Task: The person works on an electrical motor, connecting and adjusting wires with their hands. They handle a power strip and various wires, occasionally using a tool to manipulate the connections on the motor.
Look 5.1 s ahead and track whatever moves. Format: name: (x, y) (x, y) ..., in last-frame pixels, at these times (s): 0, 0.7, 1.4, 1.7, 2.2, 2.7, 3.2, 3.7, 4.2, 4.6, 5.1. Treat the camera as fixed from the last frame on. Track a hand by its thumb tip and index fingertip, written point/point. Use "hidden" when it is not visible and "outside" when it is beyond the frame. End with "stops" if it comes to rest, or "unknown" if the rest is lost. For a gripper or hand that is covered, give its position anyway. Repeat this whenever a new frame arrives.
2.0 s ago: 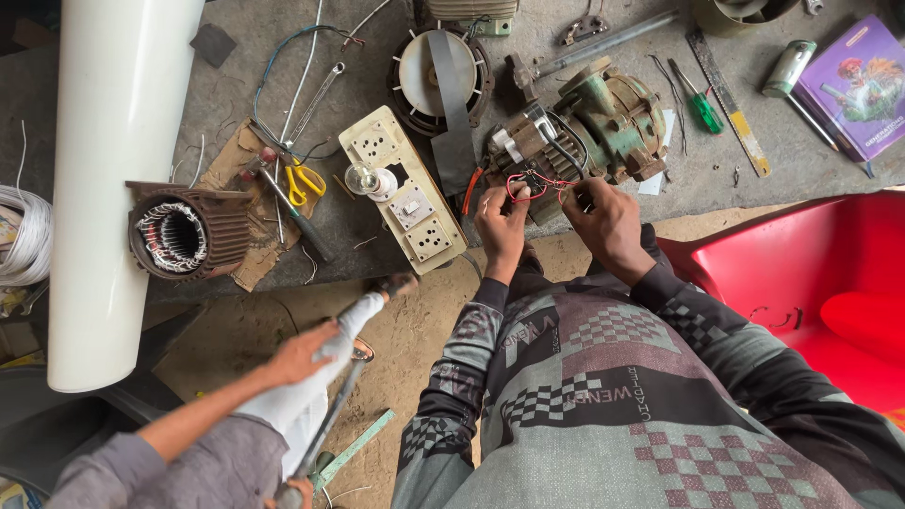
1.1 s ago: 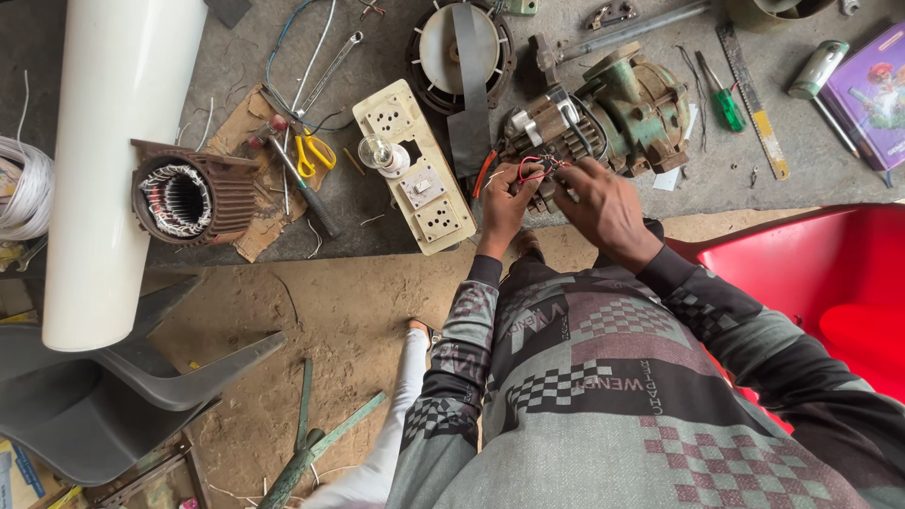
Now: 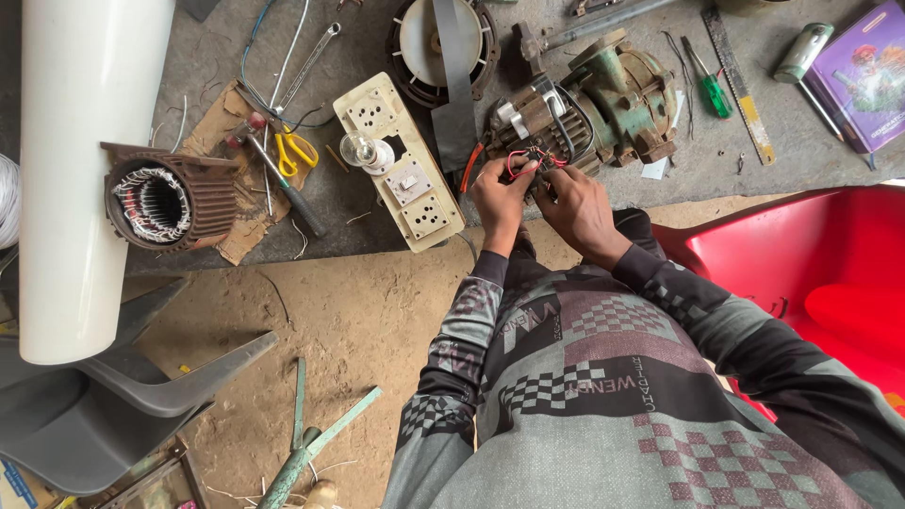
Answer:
left hand: (533, 166)/(523, 164) (541, 164)/(530, 161) (541, 174)/(535, 161) (539, 167)/(537, 155) (542, 165)/(536, 156) (541, 166)/(537, 154) (546, 163)/(533, 153) (543, 169)/(541, 155) (543, 173)/(541, 162) (541, 180)/(533, 163) (545, 173)/(544, 159)
right hand: (540, 189)/(548, 181) (551, 192)/(557, 183) (537, 168)/(534, 166) (545, 160)/(544, 151) (561, 177)/(558, 169) (549, 184)/(549, 178) (553, 152)/(543, 146) (559, 172)/(548, 160) (553, 183)/(552, 173) (540, 176)/(531, 168) (561, 174)/(556, 173)

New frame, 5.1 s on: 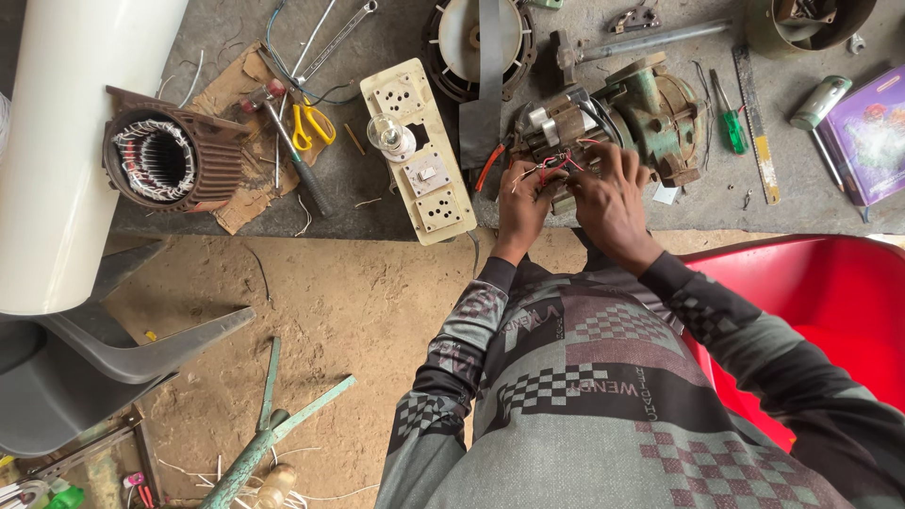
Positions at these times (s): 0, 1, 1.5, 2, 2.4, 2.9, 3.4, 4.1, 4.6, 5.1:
bundle of red and white motor wires: (554, 165) hidden hidden hidden hidden hidden (566, 164) (549, 155) (535, 158) (549, 161)
left hand: (561, 182)/(562, 168) (655, 190)/(657, 163) (697, 159)/(702, 135) (725, 148)/(732, 125) (669, 149)/(672, 129) (636, 188)/(638, 171) (606, 197)/(608, 182) (546, 161)/(544, 156) (543, 168)/(541, 156) (549, 177)/(543, 166)

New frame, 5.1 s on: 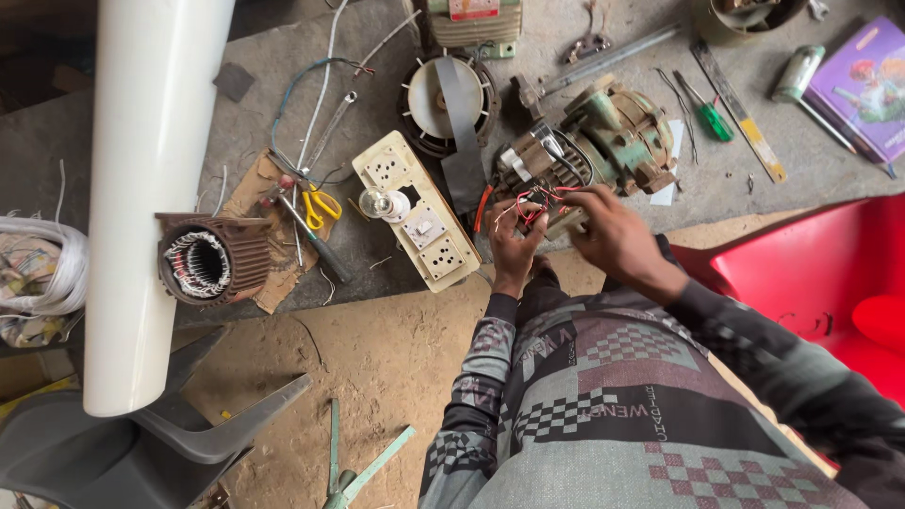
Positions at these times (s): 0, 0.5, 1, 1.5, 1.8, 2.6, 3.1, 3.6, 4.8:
left hand: (545, 217)/(536, 207) (548, 216)/(540, 209) (541, 229)/(526, 216) (567, 232)/(563, 225) (564, 236)/(568, 245) (572, 224)/(575, 215) (578, 224)/(578, 216) (578, 217)/(580, 214) (589, 227)/(584, 212)
right hand: (565, 230)/(569, 201) (577, 231)/(578, 208) (570, 223)/(566, 208) (581, 233)/(573, 218) (583, 240)/(574, 224) (590, 235)/(587, 221) (597, 219)/(597, 204) (592, 230)/(589, 205) (596, 221)/(600, 209)

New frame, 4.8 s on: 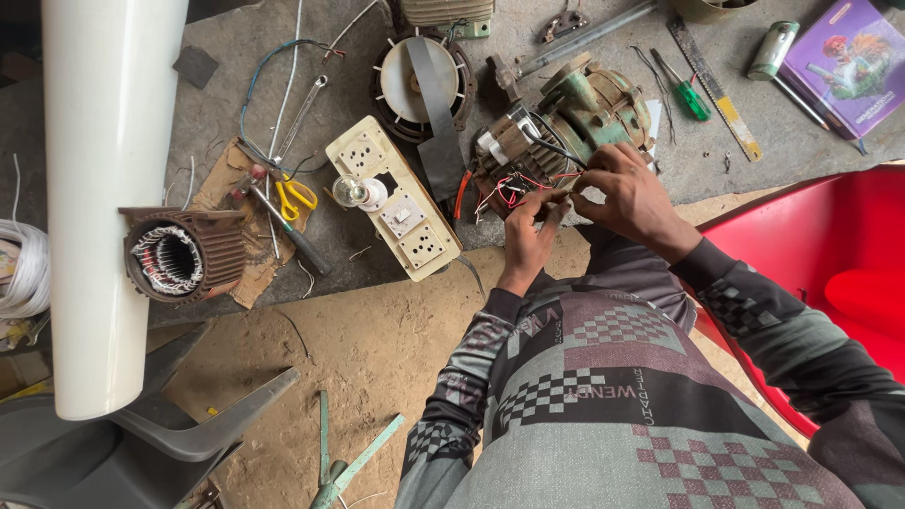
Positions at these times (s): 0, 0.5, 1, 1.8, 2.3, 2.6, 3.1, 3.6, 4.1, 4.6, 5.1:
left hand: (567, 207)/(562, 192) (564, 199)/(550, 191) (555, 200)/(541, 200) (557, 208)/(561, 196) (550, 205)/(557, 200) (552, 206)/(557, 201) (556, 204)/(554, 193) (551, 209)/(550, 199) (555, 198)/(559, 195) (532, 196)/(538, 196) (534, 206)/(540, 204)
right hand: (575, 201)/(578, 189) (579, 214)/(565, 199) (567, 211)/(561, 189) (571, 215)/(565, 191) (573, 216)/(565, 199) (581, 215)/(565, 198) (576, 210)/(571, 195) (582, 216)/(561, 201) (582, 215)/(561, 194) (593, 216)/(571, 194) (572, 212)/(565, 195)

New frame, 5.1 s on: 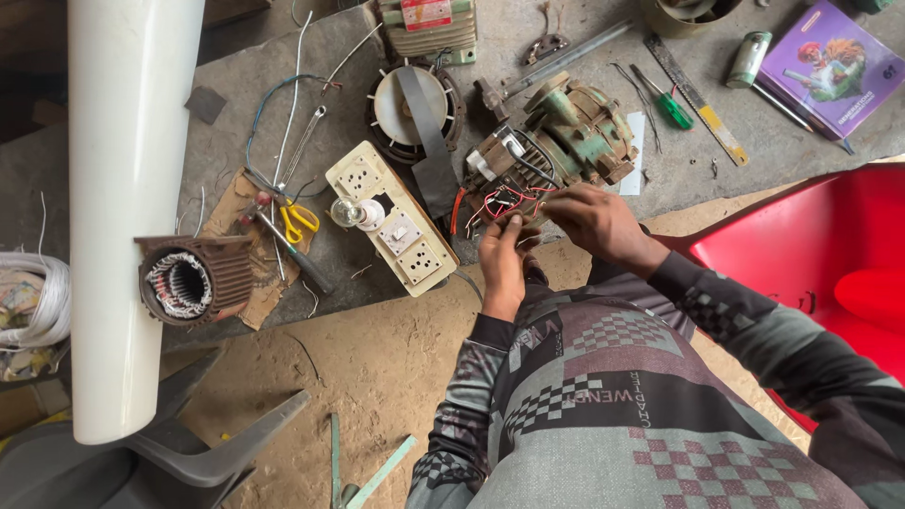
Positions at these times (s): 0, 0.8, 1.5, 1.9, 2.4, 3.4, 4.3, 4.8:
left hand: (516, 217)/(523, 215) (534, 202)/(540, 207) (539, 202)/(542, 212) (539, 201)/(545, 209) (540, 200)/(548, 211) (514, 213)/(519, 217) (514, 213)/(510, 206) (516, 215)/(512, 207)
right hand: (550, 221)/(542, 205) (544, 214)/(542, 222) (567, 245)/(571, 225) (560, 219)/(566, 218) (561, 242)/(569, 219) (533, 223)/(524, 212) (529, 216)/(530, 205) (524, 216)/(527, 203)

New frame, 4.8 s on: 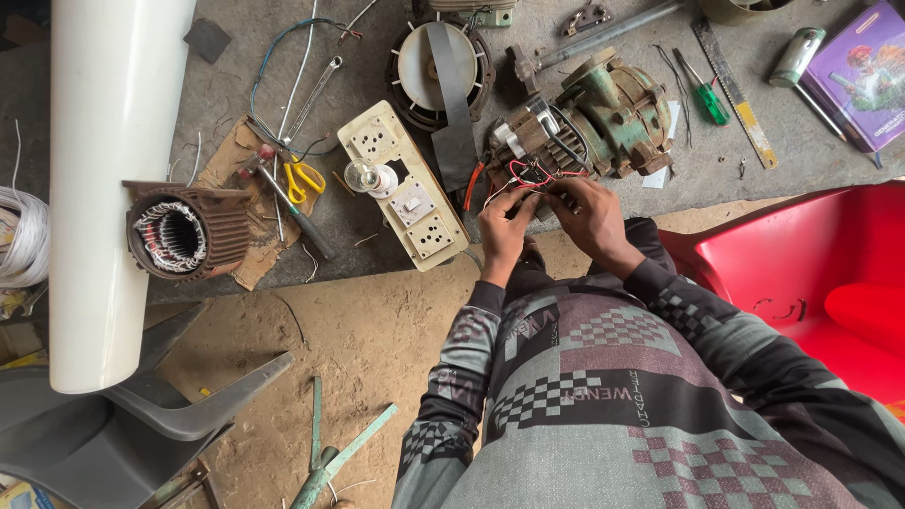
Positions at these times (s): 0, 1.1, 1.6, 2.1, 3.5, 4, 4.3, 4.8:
right hand: (547, 198)/(551, 186) (532, 175)/(534, 170) (530, 178)/(532, 170) (543, 191)/(546, 180) (546, 199)/(544, 185) stops

